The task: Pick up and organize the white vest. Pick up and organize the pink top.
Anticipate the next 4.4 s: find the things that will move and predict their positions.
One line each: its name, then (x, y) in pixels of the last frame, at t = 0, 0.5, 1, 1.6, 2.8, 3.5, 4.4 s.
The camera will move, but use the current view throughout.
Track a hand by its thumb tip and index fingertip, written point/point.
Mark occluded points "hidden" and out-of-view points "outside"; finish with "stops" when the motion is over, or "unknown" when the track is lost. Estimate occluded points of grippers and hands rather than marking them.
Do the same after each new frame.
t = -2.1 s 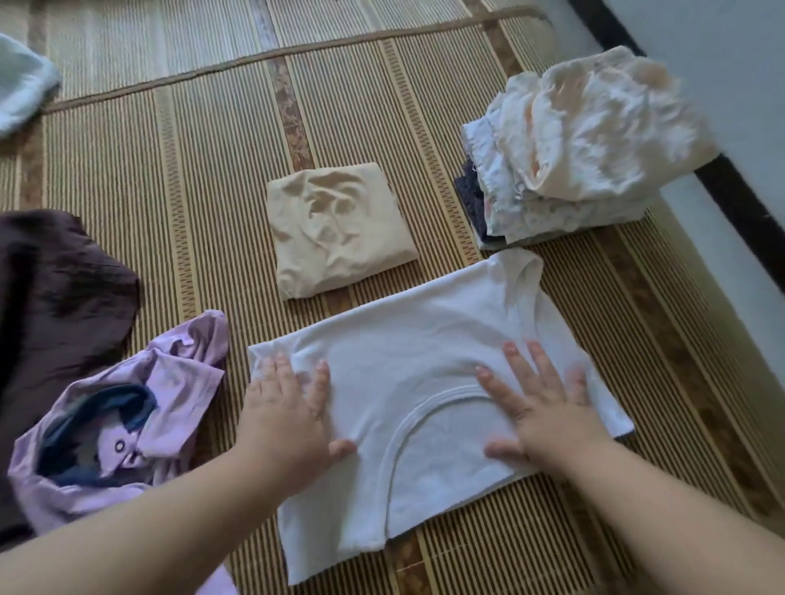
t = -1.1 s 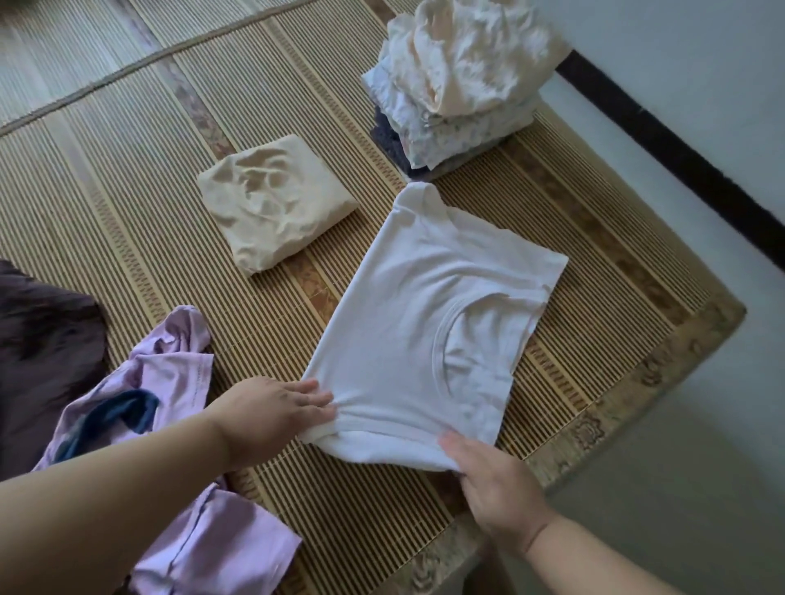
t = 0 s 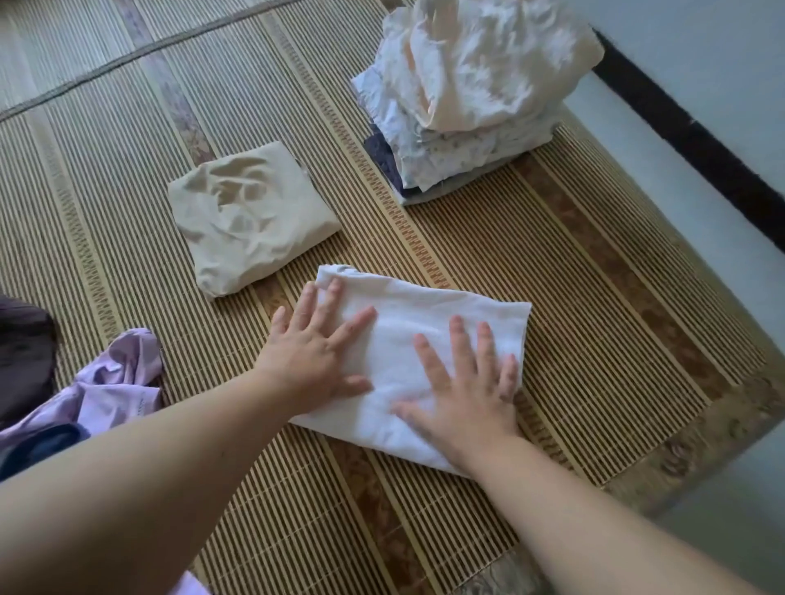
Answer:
white vest: (405, 362) (413, 365) (297, 262) (244, 221) (254, 201) stops
pink top with navy collar: (98, 399) (98, 399) (98, 399) (98, 399) (73, 588) hidden hidden
left hand: (373, 376)/(369, 300) (350, 347)/(322, 274) (222, 287)/(206, 221) (218, 257)/(176, 225) outside unknown
right hand: (394, 396)/(423, 326) (464, 357)/(499, 365) (372, 219)/(373, 123) (284, 209)/(298, 162) outside unknown

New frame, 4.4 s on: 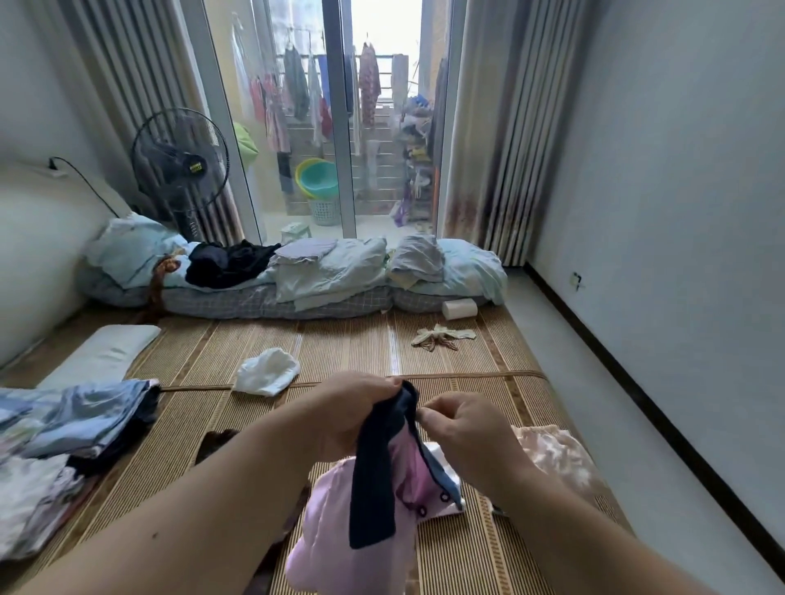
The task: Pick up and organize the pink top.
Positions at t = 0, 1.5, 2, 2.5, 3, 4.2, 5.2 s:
pink top with navy collar: (368, 509) (389, 459) (368, 493) (391, 517) (361, 584) outside outside
left hand: (399, 387)/(412, 405) (312, 395)/(312, 397) (334, 430)/(354, 408) (328, 481)/(345, 448) (315, 537)/(312, 532) (326, 556)/(304, 561) outside
right hand: (413, 407)/(412, 428) (444, 374)/(452, 370) (458, 378)/(448, 382) (441, 447)/(428, 436) (437, 514)/(448, 521) (455, 575)/(473, 567) outside

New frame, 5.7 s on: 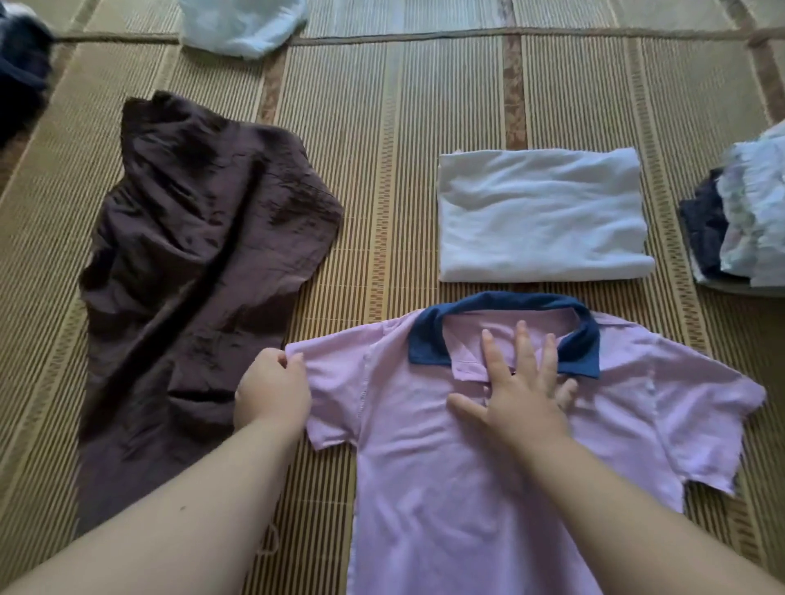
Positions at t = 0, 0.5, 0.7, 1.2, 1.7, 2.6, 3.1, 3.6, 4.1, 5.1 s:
pink top with navy collar: (491, 466) (497, 458) (492, 461) (524, 469) (498, 469) (516, 420) (502, 449) (525, 450) (556, 475) (570, 405)
left hand: (290, 349)/(287, 362) (323, 362)/(312, 368) (325, 349)/(315, 358) (489, 373)/(475, 348) (451, 366)/(425, 309) (434, 312)/(416, 314) (410, 493)/(414, 461) (509, 528)/(492, 427) (430, 587)/(507, 527) (529, 345)/(487, 337)
right hand: (446, 390)/(482, 327) (688, 409)/(769, 419) (680, 415)/(742, 431) (603, 393)/(619, 398) (568, 373)/(595, 327) (677, 351)/(685, 369) (602, 532)/(590, 479) (594, 454)/(563, 373) outside (639, 396)/(681, 388)

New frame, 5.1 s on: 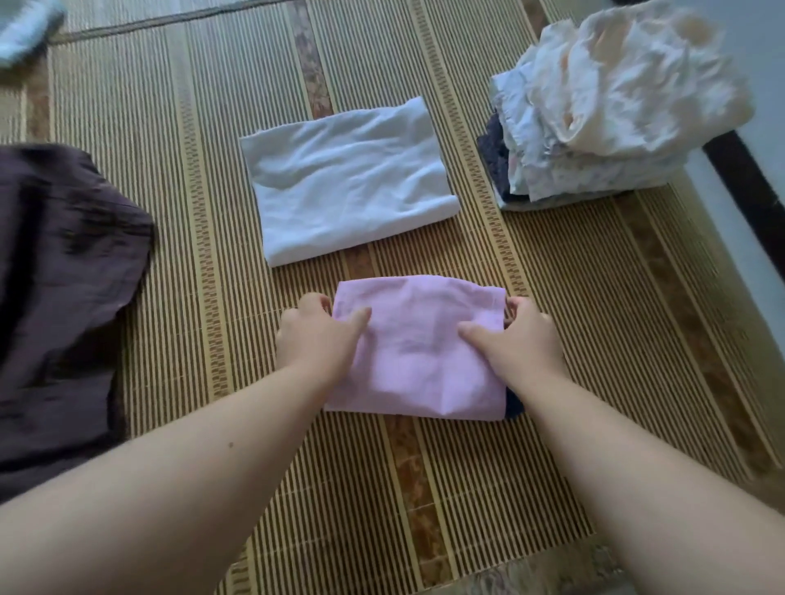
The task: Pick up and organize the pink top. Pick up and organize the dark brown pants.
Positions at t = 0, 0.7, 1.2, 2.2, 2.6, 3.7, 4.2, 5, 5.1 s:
pink top with navy collar: (420, 347) (421, 283) (355, 181) (342, 184) stops
dark brown pants with white stripes: (61, 294) (61, 294) (61, 294) (61, 294) (34, 336) hidden hidden hidden hidden
left hand: (360, 305)/(331, 308) (352, 302)/(354, 229) (324, 203)/(286, 159) outside outside unknown
right hand: (460, 323)/(501, 304) (470, 271)/(471, 219) (385, 173)/(387, 125) (55, 426)/outside (35, 384)/(28, 385) unknown

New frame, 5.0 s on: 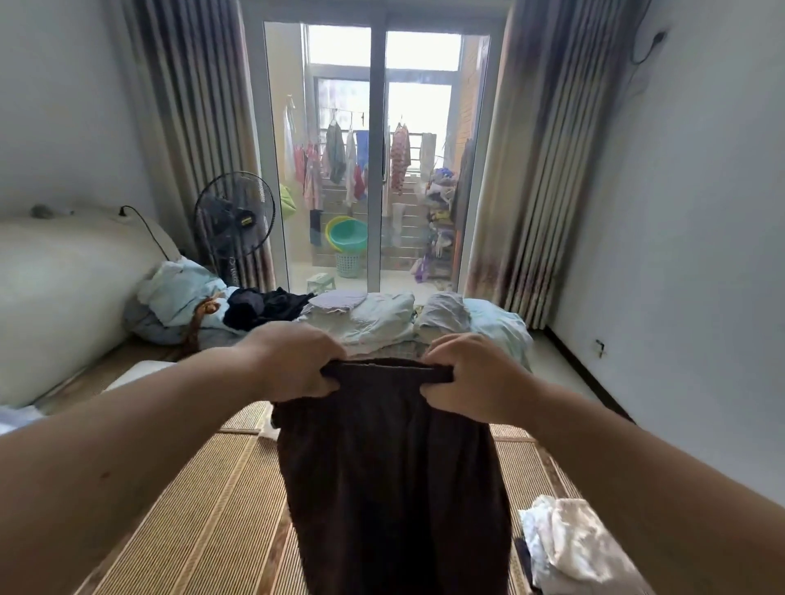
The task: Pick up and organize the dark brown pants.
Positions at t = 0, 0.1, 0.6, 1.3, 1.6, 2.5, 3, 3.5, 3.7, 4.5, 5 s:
dark brown pants with white stripes: (392, 478) (415, 477) (394, 434) (417, 483) (403, 490) (312, 528) (294, 461) outside outside outside outside
left hand: (341, 382)/(341, 371) (336, 374)/(330, 372) (325, 334)/(321, 323) (381, 380)/(383, 381) (415, 351)/(426, 359) (289, 439)/(297, 432) (262, 459)/(264, 461) outside outside outside outside
right hand: (420, 387)/(424, 391) (431, 391)/(458, 381) (516, 368)/(523, 370) (416, 357)/(424, 356) (386, 376)/(397, 353) (364, 427)/(354, 405) (320, 464)/(307, 446) outside outside outside outside

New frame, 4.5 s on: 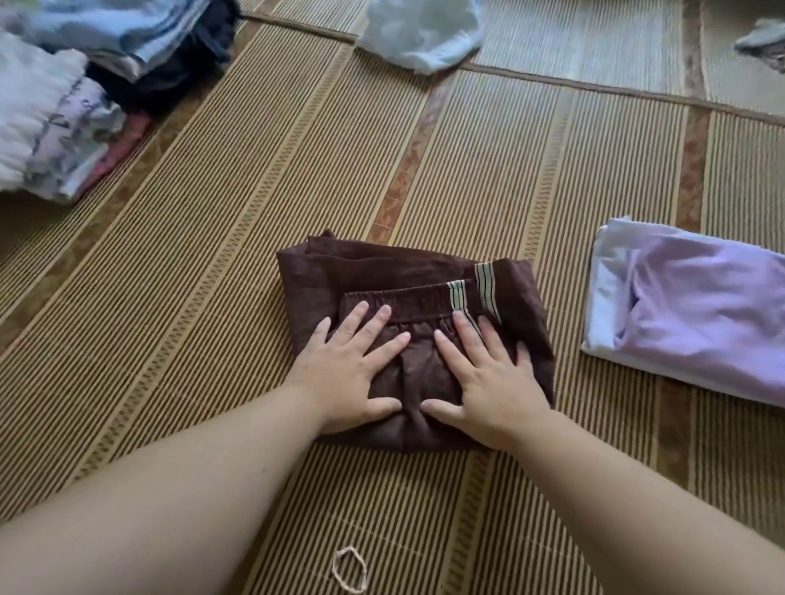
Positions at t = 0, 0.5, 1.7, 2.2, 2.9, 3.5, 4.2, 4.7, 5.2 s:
dark brown pants with white stripes: (415, 343) (403, 356) (422, 379) (417, 330) (417, 335) (630, 356) (720, 317) (732, 318) (715, 363)
left hand: (404, 396)/(408, 325) (463, 417)/(417, 368) (332, 354)/(343, 363) (452, 354)/(454, 291) (381, 322)/(321, 293) (563, 334)/(484, 215) (702, 278)/(657, 227) (714, 292)/(656, 220) (691, 336)/(619, 274)
right hand: (422, 395)/(438, 321) (468, 421)/(462, 361) (518, 358)/(502, 380) (457, 319)/(464, 279) (473, 317)/(527, 299) (748, 375)/outside outside outside outside

